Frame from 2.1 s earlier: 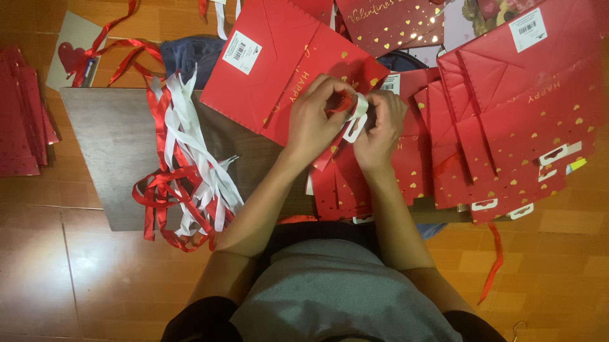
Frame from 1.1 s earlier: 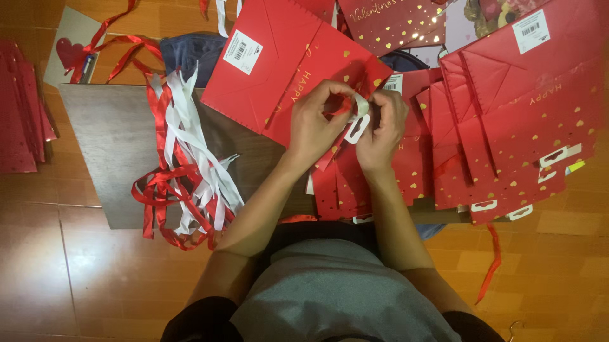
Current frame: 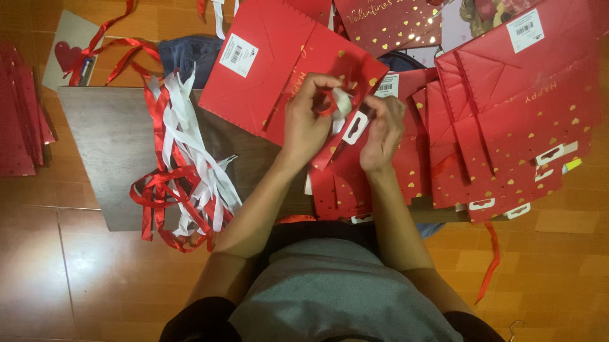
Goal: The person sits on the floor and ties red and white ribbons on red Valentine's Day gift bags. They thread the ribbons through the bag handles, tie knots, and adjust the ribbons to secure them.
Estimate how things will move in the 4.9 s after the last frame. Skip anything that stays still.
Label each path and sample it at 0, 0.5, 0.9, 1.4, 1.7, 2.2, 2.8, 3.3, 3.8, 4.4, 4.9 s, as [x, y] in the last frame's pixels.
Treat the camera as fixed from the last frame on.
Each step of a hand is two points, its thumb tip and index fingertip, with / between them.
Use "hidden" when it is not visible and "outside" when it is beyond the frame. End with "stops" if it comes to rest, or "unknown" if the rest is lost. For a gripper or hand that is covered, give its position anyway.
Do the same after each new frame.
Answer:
red Valentine's gift bag with white hang tab: [287, 72] [295, 70] [293, 72] [307, 57] [310, 52] stops
white ribbon: [342, 105] [341, 135] [344, 140] [346, 146] [354, 128] [354, 113] stops
red satin ribbon: [325, 103] [330, 125] [331, 129] [336, 111] [330, 95] [326, 96] [328, 97] [328, 99] stops
left hand: [330, 105]/[336, 83] [336, 132]/[335, 116] [342, 139]/[334, 124] [341, 109]/[336, 101] [344, 91]/[333, 88] [343, 92]/[333, 88] [346, 96]/[336, 89] [346, 95]/[336, 90] [343, 95]/[333, 91] [346, 104]/[345, 92] [342, 98]/[335, 92]
right hand: [371, 113]/[364, 101] [374, 104]/[371, 97] [372, 105]/[371, 99] [377, 106]/[384, 87] [376, 112]/[400, 73] [350, 117]/[365, 96] [351, 113]/[360, 100] [348, 112]/[356, 93] [347, 114]/[357, 94] [354, 113]/[361, 96] [351, 113]/[360, 101]

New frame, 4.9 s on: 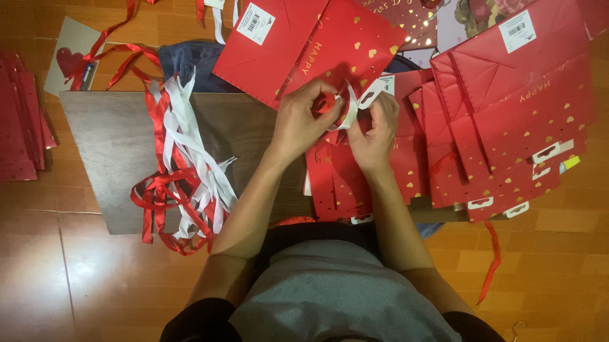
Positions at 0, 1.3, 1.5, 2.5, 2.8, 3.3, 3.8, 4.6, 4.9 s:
red Valentine's gift bag with white hang tab: [306, 55] [309, 57] [317, 52] [510, 76] stops
red Valentine's gift bag with gold hearts: [403, 133] [403, 133] [403, 133] [403, 133] [403, 133] [366, 138] [339, 90] [320, 87] [319, 88]
white ribbon: [350, 114] [349, 115] [338, 128] [354, 149] [369, 153] [336, 164] [304, 145] [338, 169] [303, 163]
red satin ribbon: [324, 104] [315, 111] [295, 116] [323, 134] [334, 145] [322, 181] [283, 148] [282, 157] [289, 160]
left hand: [340, 100]/[333, 94] [335, 103]/[327, 99] [317, 103]/[309, 101] [343, 126]/[337, 126] [356, 140]/[354, 135] [349, 117]/[346, 82] [283, 71]/[276, 53] [357, 137]/[359, 119] [359, 142]/[368, 125]
right hand: [350, 114]/[358, 103] [362, 109]/[366, 98] [368, 113]/[369, 106] [559, 188]/[592, 181] [458, 145]/[467, 120] [373, 116]/[378, 95] [395, 111]/[403, 92] [416, 101]/[415, 73] [428, 101]/[416, 71]

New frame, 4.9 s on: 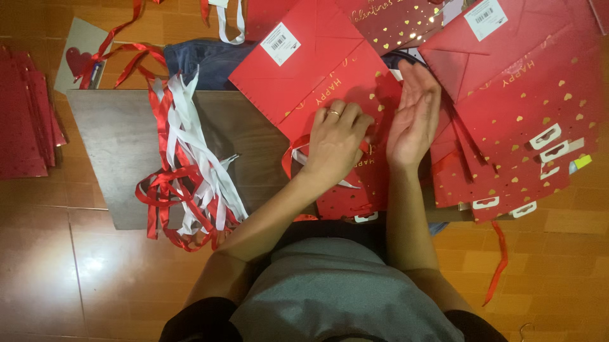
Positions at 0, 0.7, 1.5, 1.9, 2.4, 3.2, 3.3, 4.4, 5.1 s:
red Valentine's gift bag with gold hearts: [319, 84] [306, 82] [287, 93] [288, 87] [298, 78] [295, 81] stops
white ribbon: [304, 160] [330, 170] [316, 185] [319, 196] stops
red satin ribbon: [289, 157] [344, 114] [312, 152] [338, 131] [349, 137] [339, 137] [338, 137] [318, 148] [296, 137]
left hand: [360, 138]/[369, 121] [344, 104]/[343, 93] [330, 158]/[322, 152] [363, 122]/[355, 72] [362, 117]/[366, 92] [345, 104]/[347, 92] [346, 104]/[347, 93] [347, 110]/[354, 92] [347, 100]/[346, 91]
right hand: [429, 96]/[418, 67] [364, 106]/[364, 85] [350, 109]/[349, 92] [346, 115]/[354, 94] [385, 100]/[384, 90] [362, 108]/[381, 88] [360, 108]/[380, 88] [360, 104]/[364, 95] [360, 104]/[363, 96]

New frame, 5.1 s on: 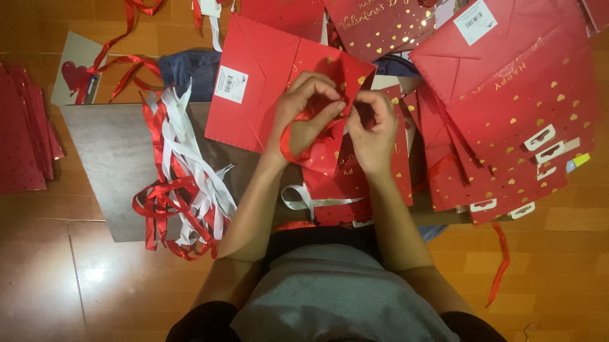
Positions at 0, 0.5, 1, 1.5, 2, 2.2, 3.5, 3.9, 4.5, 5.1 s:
red Valentine's gift bag with gold hearts: [285, 92] [286, 90] [287, 90] [286, 90] [286, 89] [287, 88] [301, 83] [285, 90] [289, 88] [291, 86]
red satin ribbon: [289, 143] [286, 144] [289, 148] [296, 149] [297, 149] [302, 152] [318, 165] [312, 154] [286, 149] [311, 156]
left hand: [338, 104]/[337, 95] [339, 104]/[340, 97] [338, 102]/[339, 96] [337, 103]/[336, 99] [339, 104]/[342, 94] [336, 101]/[338, 97] [341, 134]/[336, 127] [331, 116]/[323, 115] [322, 112]/[315, 116] [346, 128]/[335, 120]
right hand: [353, 108]/[355, 100] [352, 107]/[354, 100] [356, 109]/[353, 103] [351, 106]/[354, 99] [352, 102]/[355, 99] [349, 103]/[354, 100] [373, 101]/[369, 98] [355, 123]/[352, 117] stops

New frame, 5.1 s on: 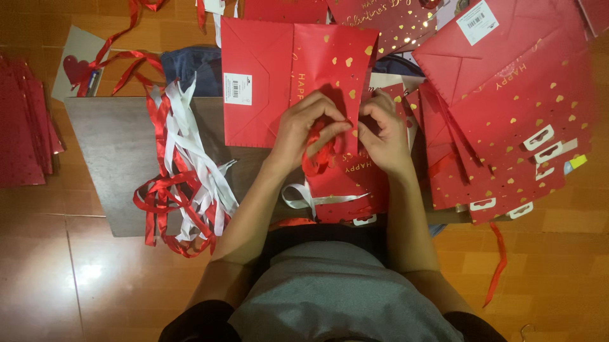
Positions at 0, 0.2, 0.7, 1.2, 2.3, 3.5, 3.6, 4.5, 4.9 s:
red Valentine's gift bag with gold hearts: [295, 84] [295, 84] [295, 85] [295, 85] [322, 73] [310, 67] stops
red satin ribbon: [314, 154] [305, 157] [308, 160] [299, 157] [286, 175] [323, 161] [323, 159] [267, 156] [290, 152]
left hand: [350, 127]/[339, 118] [344, 122]/[335, 121] [347, 121]/[336, 119] [340, 120]/[333, 119] [331, 129]/[319, 134] [350, 116]/[346, 107] [347, 115]/[343, 111] [308, 123]/[313, 129] [340, 108]/[332, 69]
right hand: [355, 124]/[357, 116] [356, 122]/[359, 117] [357, 119]/[358, 117] [352, 121]/[356, 118] [380, 125]/[379, 118] [366, 132]/[363, 125] [367, 130]/[372, 109] [339, 134]/[355, 92] [338, 138]/[354, 92]

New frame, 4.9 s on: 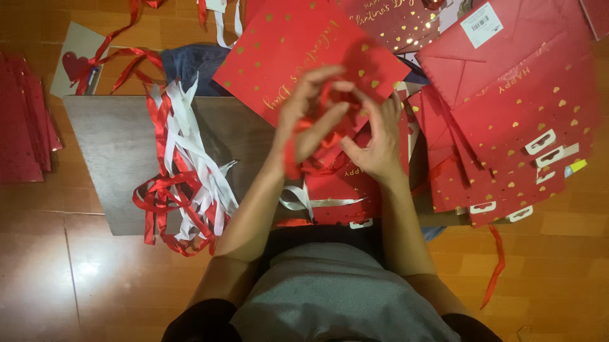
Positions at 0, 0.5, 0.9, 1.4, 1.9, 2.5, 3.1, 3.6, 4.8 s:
red satin ribbon: [293, 152] [341, 152] [335, 153] [333, 154] [330, 154] [328, 155] [326, 155] [324, 154] [320, 159]
left hand: [344, 108]/[336, 69] [361, 113]/[364, 89] [348, 105]/[352, 98] [358, 107]/[354, 99] [357, 107]/[354, 98] [350, 106]/[348, 102] [354, 109]/[350, 101] [350, 109]/[347, 105] [348, 108]/[346, 99]
right hand: [341, 138]/[358, 92] [363, 140]/[391, 82] [377, 115]/[387, 98] [369, 107]/[374, 97] [368, 110]/[376, 104] [363, 112]/[369, 107] [367, 113]/[373, 109] [363, 114]/[371, 112] [360, 115]/[358, 110]

